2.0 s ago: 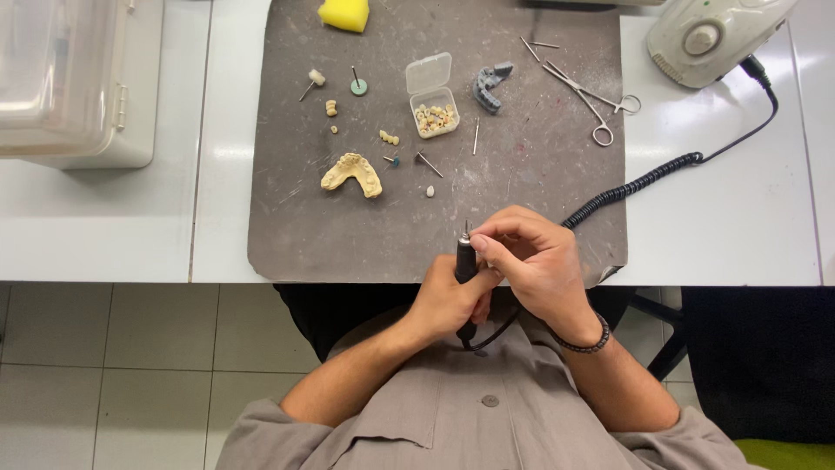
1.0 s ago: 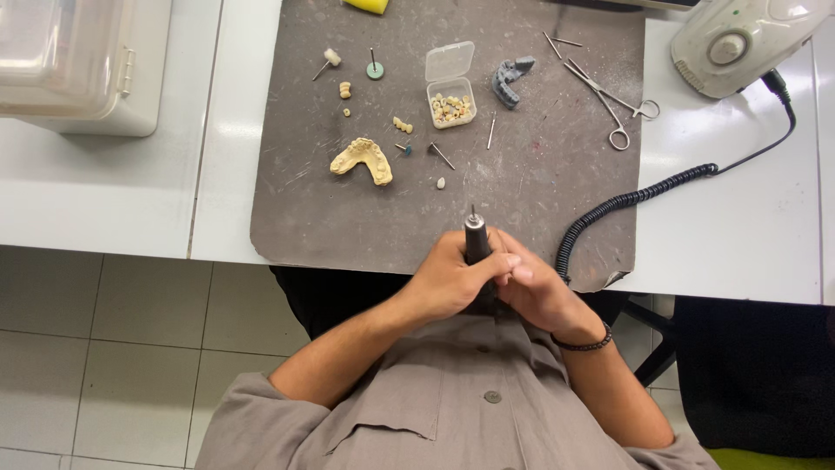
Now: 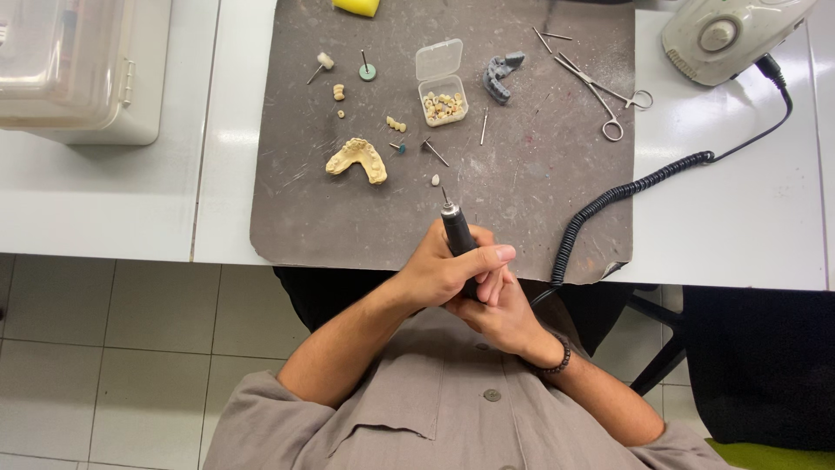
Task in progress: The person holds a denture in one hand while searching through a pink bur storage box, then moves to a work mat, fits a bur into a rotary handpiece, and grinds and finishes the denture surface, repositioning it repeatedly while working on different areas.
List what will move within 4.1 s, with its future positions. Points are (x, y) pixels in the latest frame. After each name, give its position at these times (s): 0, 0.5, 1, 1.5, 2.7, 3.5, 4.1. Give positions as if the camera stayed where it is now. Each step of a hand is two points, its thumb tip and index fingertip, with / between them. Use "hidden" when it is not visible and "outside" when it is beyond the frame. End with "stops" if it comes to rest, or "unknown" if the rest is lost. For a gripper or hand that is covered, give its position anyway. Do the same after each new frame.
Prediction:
black rotary handpiece with coiled cord: (463, 252) (459, 264) (463, 267) (461, 263) (481, 287) (421, 256) (444, 241)
short fine-tipped metal bur: (445, 196) (446, 198) (455, 210) (445, 212) (505, 248) (567, 139) hidden
long metal cutting bur: (484, 127) (484, 127) (484, 127) (484, 127) (484, 127) (484, 127) (465, 146)
left hand: (505, 252)/(483, 278) (495, 252)/(463, 279) (506, 269)/(469, 289) (499, 248)/(477, 282) (512, 290)/(491, 309) (453, 241)/(429, 267) (478, 236)/(451, 261)
right hand: (452, 303)/(462, 289) (484, 308)/(475, 293) (449, 312)/(470, 310) (448, 301)/(459, 290) (506, 250)/(506, 248) (547, 110)/(565, 92) (484, 146)/(475, 140)

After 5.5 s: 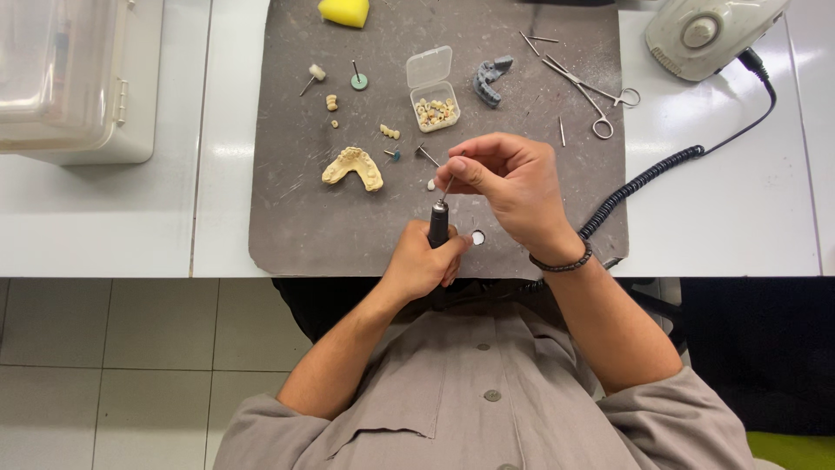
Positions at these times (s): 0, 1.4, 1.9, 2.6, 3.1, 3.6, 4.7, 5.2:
black rotary handpiece with coiled cord: (438, 243) (438, 241) (403, 217) (469, 257) stops
long metal cutting bur: (447, 187) (438, 198) (352, 158) (427, 202) (419, 195) (423, 193) (423, 198) (429, 196)
left hand: (472, 238)/(447, 264) (467, 238)/(449, 262) (427, 188)/(423, 223) (485, 265)/(479, 240) (473, 257)/(465, 238) (476, 256)/(467, 241) stops
right hand: (459, 161)/(453, 154) (437, 180)/(430, 187) (427, 270)/(419, 246) (472, 296)/(477, 290) (463, 292)/(473, 289) stops

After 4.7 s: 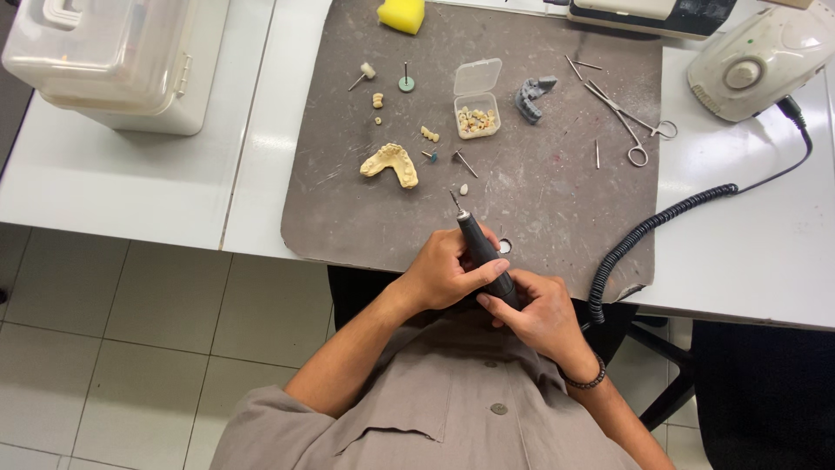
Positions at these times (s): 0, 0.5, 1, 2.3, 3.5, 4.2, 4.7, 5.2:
black rotary handpiece with coiled cord: (489, 260) (492, 262) (494, 261) (551, 277) (604, 147) (583, 166) (580, 170) (578, 171)
long metal cutting bur: (455, 201) (461, 201) (464, 199) (538, 346) (577, 48) (579, 74) stops
yellow dental arch cast: (390, 159) (390, 159) (390, 159) (390, 159) (515, 140) (507, 138) stops
left hand: (503, 268)/(492, 252) (505, 269)/(496, 251) (507, 270)/(498, 253) (567, 284)/(560, 253) (534, 193)/(516, 132) (513, 182)/(507, 141) (513, 188)/(507, 145) (512, 191)/(505, 146)
right hand: (483, 299)/(492, 298) (484, 297)/(492, 299) (484, 297)/(491, 297) (616, 286)/(556, 284) (541, 157)/(579, 121) (522, 178)/(558, 137) (518, 184)/(554, 143) (518, 183)/(552, 144)

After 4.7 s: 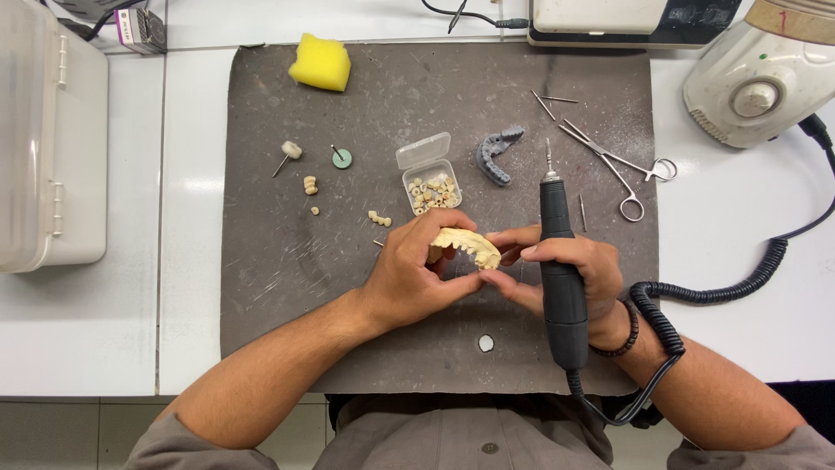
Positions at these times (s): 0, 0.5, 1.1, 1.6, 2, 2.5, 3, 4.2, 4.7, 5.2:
black rotary handpiece with coiled cord: (562, 274) (560, 277) (559, 279) (661, 270) (697, 283) (671, 300) (572, 313) (590, 282) (585, 281) (595, 272)
long metal cutting bur: (549, 155) (550, 157) (550, 160) (548, 178) (556, 214) (562, 195) (521, 201) (520, 174) (516, 178) (525, 178)
yellow dental arch cast: (467, 243) (466, 244) (466, 248) (460, 259) (457, 243) (449, 231) (461, 260) (468, 240) (454, 230) (473, 238)
left hand: (486, 280)/(471, 229) (486, 282)/(470, 231) (485, 279)/(472, 233) (487, 277)/(464, 239) (490, 278)/(459, 228) (488, 268)/(454, 222) (485, 281)/(469, 239) (493, 297)/(491, 219) (478, 265)/(477, 201) (485, 281)/(487, 199)
right hand: (490, 284)/(526, 246) (489, 284)/(524, 250) (488, 284)/(521, 249) (642, 276)/(623, 177) (681, 268)/(638, 202) (604, 260)/(612, 212) (492, 287)/(516, 252) (507, 256)/(519, 211) (508, 252)/(520, 212) (515, 243)/(529, 201)

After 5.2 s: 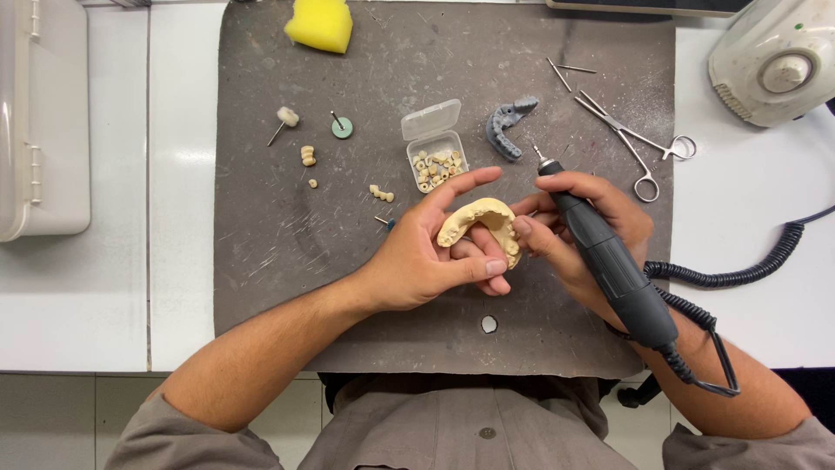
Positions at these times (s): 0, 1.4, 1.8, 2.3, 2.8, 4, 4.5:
black rotary handpiece with coiled cord: (608, 253) (601, 253) (596, 261) (609, 245) (606, 247) (613, 351) (616, 352)
long metal cutting bur: (538, 153) (527, 157) (525, 159) (539, 147) (539, 144) (506, 249) (503, 249)
yellow dental arch cast: (481, 215) (479, 235) (484, 214) (483, 215) (482, 212) (488, 231) (484, 232)
left hand: (493, 261)/(497, 174) (502, 264)/(499, 213) (475, 218)/(481, 199) (485, 232)/(502, 201) (488, 231)/(503, 199) (490, 251)/(487, 197) (490, 250)/(487, 197)
right hand: (524, 221)/(541, 178) (517, 223)/(529, 184) (511, 239)/(528, 186) (522, 219)/(544, 171) (523, 217)/(542, 173) (515, 282)/(542, 259) (512, 270)/(532, 253)

